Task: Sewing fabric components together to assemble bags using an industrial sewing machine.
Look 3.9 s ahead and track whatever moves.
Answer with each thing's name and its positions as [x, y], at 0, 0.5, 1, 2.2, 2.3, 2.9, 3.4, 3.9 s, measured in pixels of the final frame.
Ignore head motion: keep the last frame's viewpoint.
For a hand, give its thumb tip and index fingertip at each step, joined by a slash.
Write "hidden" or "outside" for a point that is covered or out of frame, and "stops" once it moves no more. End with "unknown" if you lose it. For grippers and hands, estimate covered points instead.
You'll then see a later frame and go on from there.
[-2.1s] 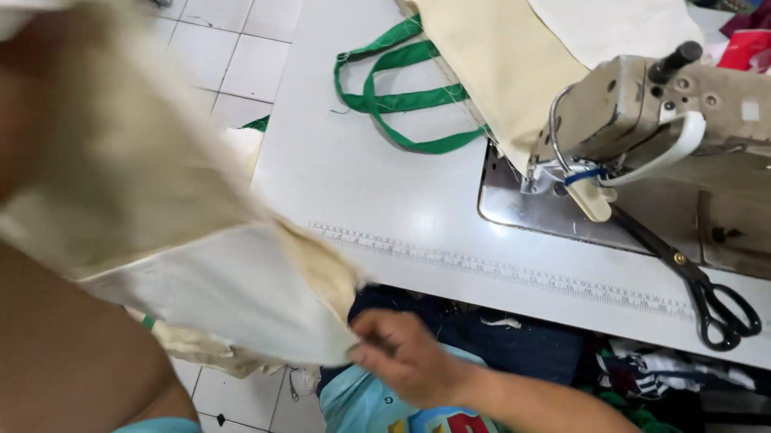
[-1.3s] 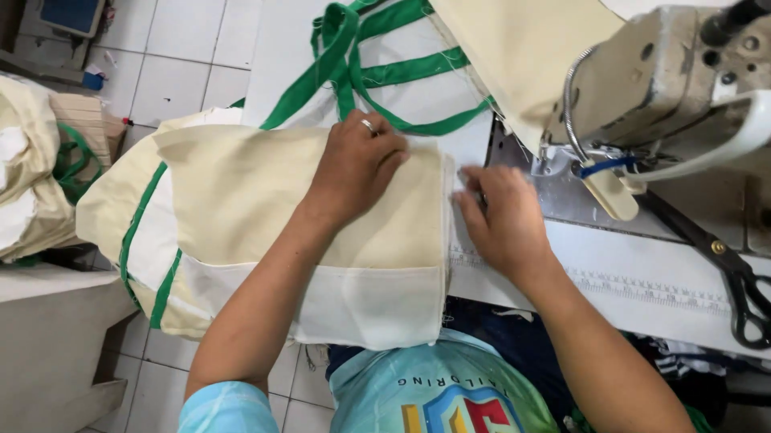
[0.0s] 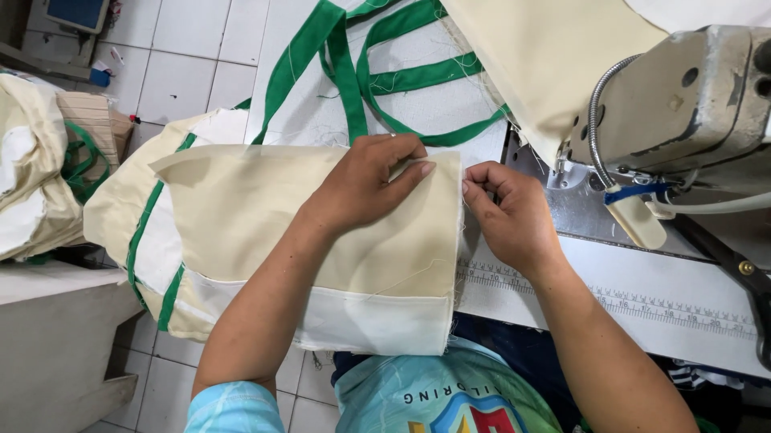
cream and white tote bag with green handles: [316, 247] [315, 246] [313, 246] [307, 253] [307, 252] [319, 246] [362, 240] [379, 239]
left hand: [426, 166]/[422, 173] [428, 167]/[423, 173] [422, 180]/[422, 176] [388, 216]/[389, 227] [389, 216]/[389, 226] [440, 202]/[437, 195] [517, 179]/[504, 193] [539, 176]/[550, 154]
right hand: [462, 181]/[455, 187] [457, 184]/[461, 190] [453, 191]/[457, 199] [442, 238]/[440, 240] [443, 237]/[441, 239] [470, 217]/[476, 221] [532, 207]/[537, 217] [545, 234]/[555, 210]

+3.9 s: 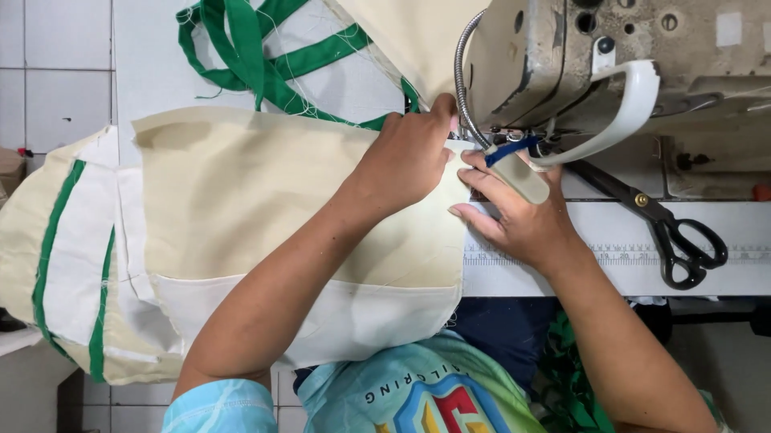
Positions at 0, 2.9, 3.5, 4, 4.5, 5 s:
cream and white tote bag with green handles: [307, 238] [334, 231] [334, 231] [334, 231] [334, 231] [324, 232]
cream and white tote bag with green handles: [404, 34] [438, 26] [424, 1] [359, 1] hidden hidden
black tailor's scissors: [651, 210] hidden [484, 76] [665, 232] [685, 209] [685, 209]
left hand: [444, 147]/[452, 123] [438, 45]/[442, 6] [425, 47]/[432, 10] [382, 54]/[374, 13] unknown
right hand: [460, 205]/[465, 179] [624, 108]/[578, 114] [581, 80]/[580, 104] [594, 142]/[598, 143] [589, 189]/[601, 174] [482, 348]/[476, 349]

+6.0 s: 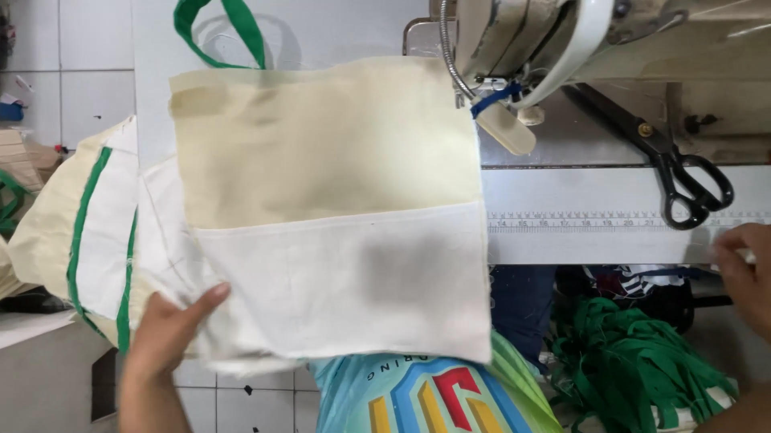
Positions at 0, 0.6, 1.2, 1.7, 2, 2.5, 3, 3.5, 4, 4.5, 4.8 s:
cream and white tote bag with green handles: [331, 210] [311, 170] [304, 170] [316, 193] [309, 191] [309, 189] [314, 188] [317, 156] [314, 137] [313, 136] [320, 144]
left hand: [223, 287]/[212, 287] [421, 290]/[373, 233] [416, 270]/[400, 276] [451, 276]/[446, 277] [428, 251]/[409, 257] [426, 253]/[406, 259] [450, 253]/[445, 261] [445, 216]/[438, 224] [432, 204]/[427, 186] [436, 280]/[418, 234] [395, 350]/[394, 289]
right hand: [698, 250]/[702, 248] [453, 287]/[447, 267] [452, 260]/[440, 253] [477, 262]/[475, 275] [472, 276]/[485, 211] [453, 285]/[458, 237] [476, 250]/[471, 255] [483, 212]/[467, 223] [425, 254]/[440, 260] [441, 265]/[426, 255] [445, 280]/[437, 268]

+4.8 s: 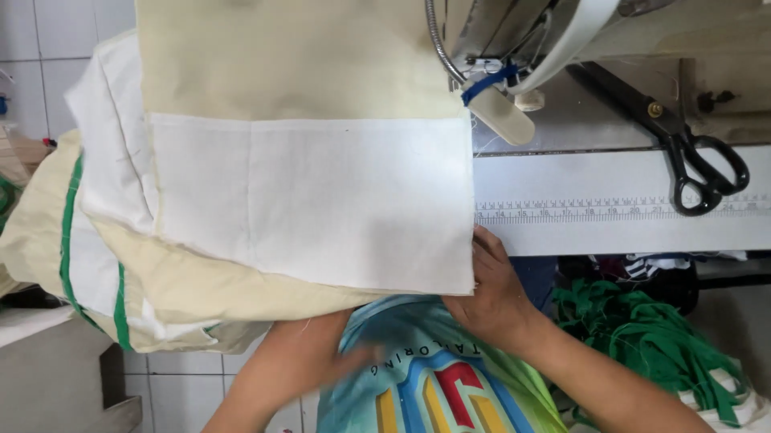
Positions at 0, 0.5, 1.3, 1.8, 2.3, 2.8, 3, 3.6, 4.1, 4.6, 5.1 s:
cream and white tote bag with green handles: [301, 132] [301, 134] [298, 133] [289, 127] [284, 121] [282, 115] [282, 110] [285, 117] [281, 118] [264, 109] [259, 102]
left hand: [382, 353]/[380, 287] [426, 286]/[451, 234] [455, 215]/[459, 151] [458, 205]/[457, 124] [460, 188]/[453, 100] [459, 176]/[442, 98] [459, 166]/[442, 87] [424, 219]/[443, 189] [428, 193]/[449, 189] [421, 174]/[454, 159] [420, 145]/[450, 117]
right hand: [433, 278]/[424, 266] [446, 268]/[434, 277] [439, 276]/[433, 278] [444, 260]/[433, 253] [446, 242]/[435, 237] [445, 222]/[436, 218] [447, 212]/[438, 211] [450, 210]/[440, 217] [460, 213]/[449, 227] [460, 179]/[449, 195] [444, 193]/[443, 207]

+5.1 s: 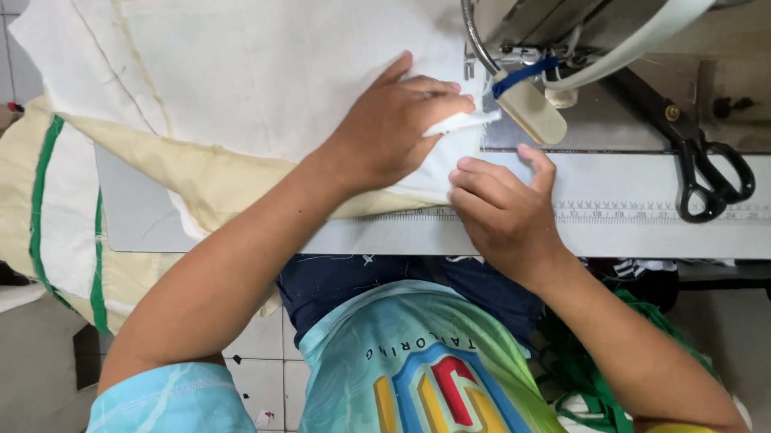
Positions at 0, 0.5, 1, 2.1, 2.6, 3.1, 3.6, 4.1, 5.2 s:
cream and white tote bag with green handles: [265, 78] [281, 81] [274, 69] [259, 60] [254, 54] [259, 49] [247, 39] [261, 158] [288, 156]
left hand: [434, 134]/[469, 106] [434, 142]/[456, 137] [438, 115]/[456, 112] [429, 87]/[459, 77] [426, 85]/[458, 77] [425, 82]/[458, 75] [393, 48]/[414, 33] [417, 109]/[451, 89] [454, 168]/[448, 165]
right hand: [458, 187]/[457, 201] [464, 183]/[458, 189] [463, 156]/[463, 162] [589, 186]/[596, 159] unknown

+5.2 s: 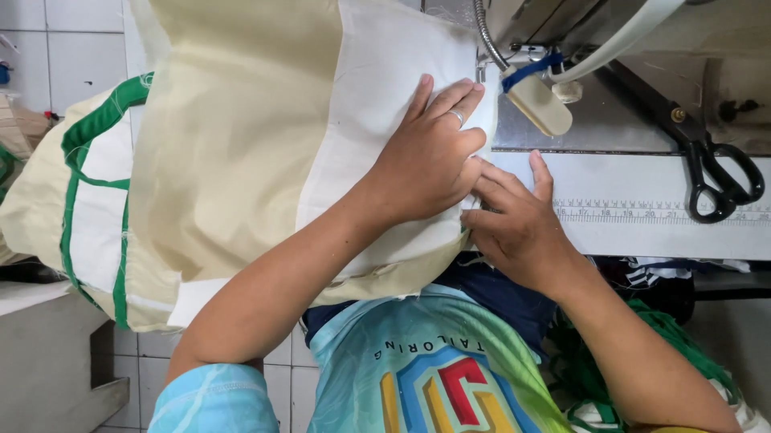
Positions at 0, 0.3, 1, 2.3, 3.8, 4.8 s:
cream and white tote bag with green handles: [307, 150] [304, 132] [318, 139] [322, 148] [315, 145] [322, 153]
left hand: [462, 162]/[458, 160] [441, 199]/[426, 195] [473, 187]/[455, 196] [336, 336]/[329, 296] [406, 242]/[425, 224] [456, 211]/[456, 222]
right hand: [478, 222]/[471, 228] [467, 254]/[462, 254] [475, 234]/[484, 249] [431, 279]/[413, 276] [475, 291]/[464, 298] [471, 287]/[462, 294]

